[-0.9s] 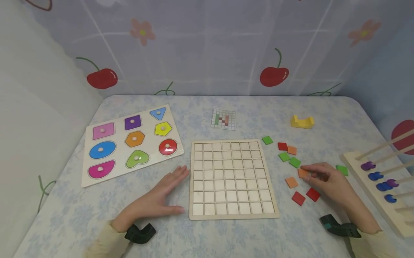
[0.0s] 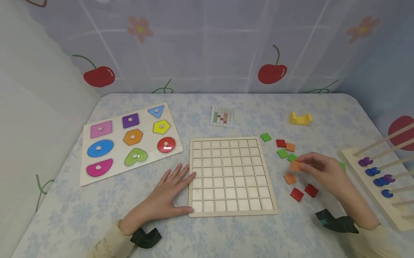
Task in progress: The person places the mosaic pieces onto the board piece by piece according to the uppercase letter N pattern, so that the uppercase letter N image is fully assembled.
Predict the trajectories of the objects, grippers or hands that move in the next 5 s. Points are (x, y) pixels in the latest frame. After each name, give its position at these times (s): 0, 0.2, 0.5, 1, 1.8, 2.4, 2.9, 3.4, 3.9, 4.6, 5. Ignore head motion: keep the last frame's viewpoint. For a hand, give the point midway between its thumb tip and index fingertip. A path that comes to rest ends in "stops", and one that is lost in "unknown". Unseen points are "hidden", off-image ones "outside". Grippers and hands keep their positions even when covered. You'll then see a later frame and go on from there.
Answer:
orange square tile: (295, 166) (268, 164) (243, 164) (239, 170) stops
orange square tile: (290, 179) (290, 179) (290, 179) (290, 179) (290, 179) (290, 179) (289, 178) (249, 175) (241, 180) stops
right hand: (296, 163) (273, 161) (248, 162) (243, 168) (257, 164) (290, 178) (289, 176) (254, 172) (245, 178) (256, 166) (293, 140)

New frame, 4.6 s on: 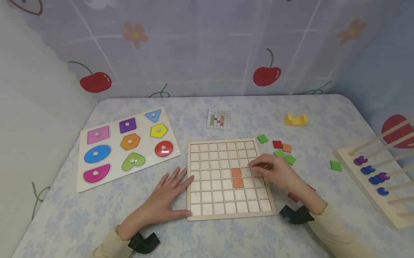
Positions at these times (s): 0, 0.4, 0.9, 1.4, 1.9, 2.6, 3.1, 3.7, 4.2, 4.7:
orange square tile: (287, 148) (287, 148) (287, 147) (288, 146) (237, 158) (235, 162) stops
red square tile: (293, 196) (293, 196) (293, 196) (293, 196) (293, 196) (293, 196) (293, 196) (293, 196) (293, 194) (270, 185)
right hand: (253, 167) (290, 140) (287, 147) (287, 143) (241, 155) (238, 160) (257, 153) (298, 182) (293, 195) (274, 183)

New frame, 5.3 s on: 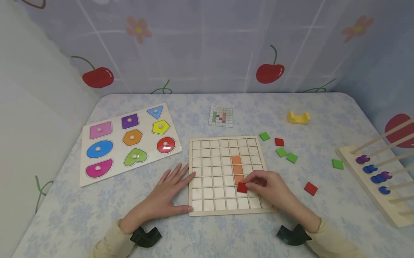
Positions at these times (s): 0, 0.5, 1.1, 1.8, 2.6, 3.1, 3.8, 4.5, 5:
green square tile: (292, 158) (292, 158) (292, 158) (292, 158) (290, 160) (236, 154) (207, 161) stops
right hand: (247, 185) (245, 188) (288, 171) (302, 162) (294, 158) (242, 151) (210, 157) (235, 145) (284, 144)

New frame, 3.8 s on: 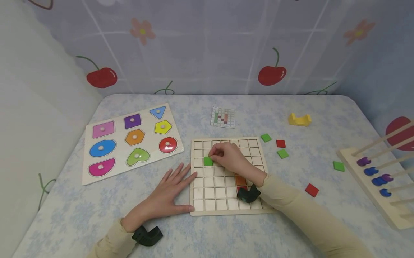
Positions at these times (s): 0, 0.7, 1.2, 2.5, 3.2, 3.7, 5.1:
green square tile: (283, 153) (283, 153) (283, 153) (274, 152) (209, 166) (209, 171) (208, 171)
right hand: (212, 157) (237, 145) (286, 146) (275, 150) (213, 163) (212, 168) (266, 137)

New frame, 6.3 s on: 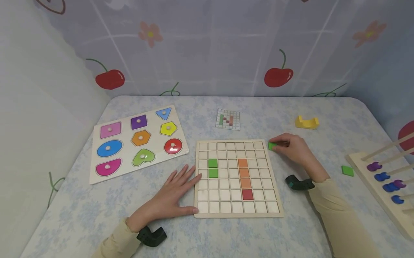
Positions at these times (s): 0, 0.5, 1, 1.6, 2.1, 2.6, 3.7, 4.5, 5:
green square tile: (272, 146) (273, 147) (227, 164) (213, 183) stops
green square tile: (347, 171) (347, 171) (347, 171) (347, 171) (347, 171) (347, 171) (339, 169) (288, 158) (218, 188)
right hand: (273, 144) (275, 142) (231, 160) (217, 179) (220, 175) (302, 149) (340, 166) (291, 160) (221, 187)

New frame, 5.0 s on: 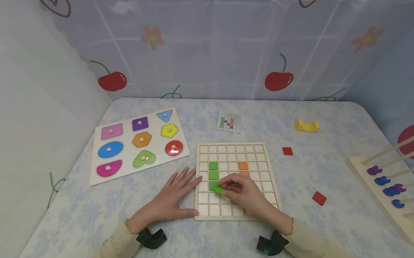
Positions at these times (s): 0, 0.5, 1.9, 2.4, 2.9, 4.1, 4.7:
green square tile: (219, 190) (216, 196) stops
red square tile: (288, 151) (288, 151) (287, 151) (287, 152) (268, 151) (224, 174) (224, 175)
right hand: (222, 189) (216, 198) (288, 148) (287, 151) (268, 152) (224, 174) (248, 165)

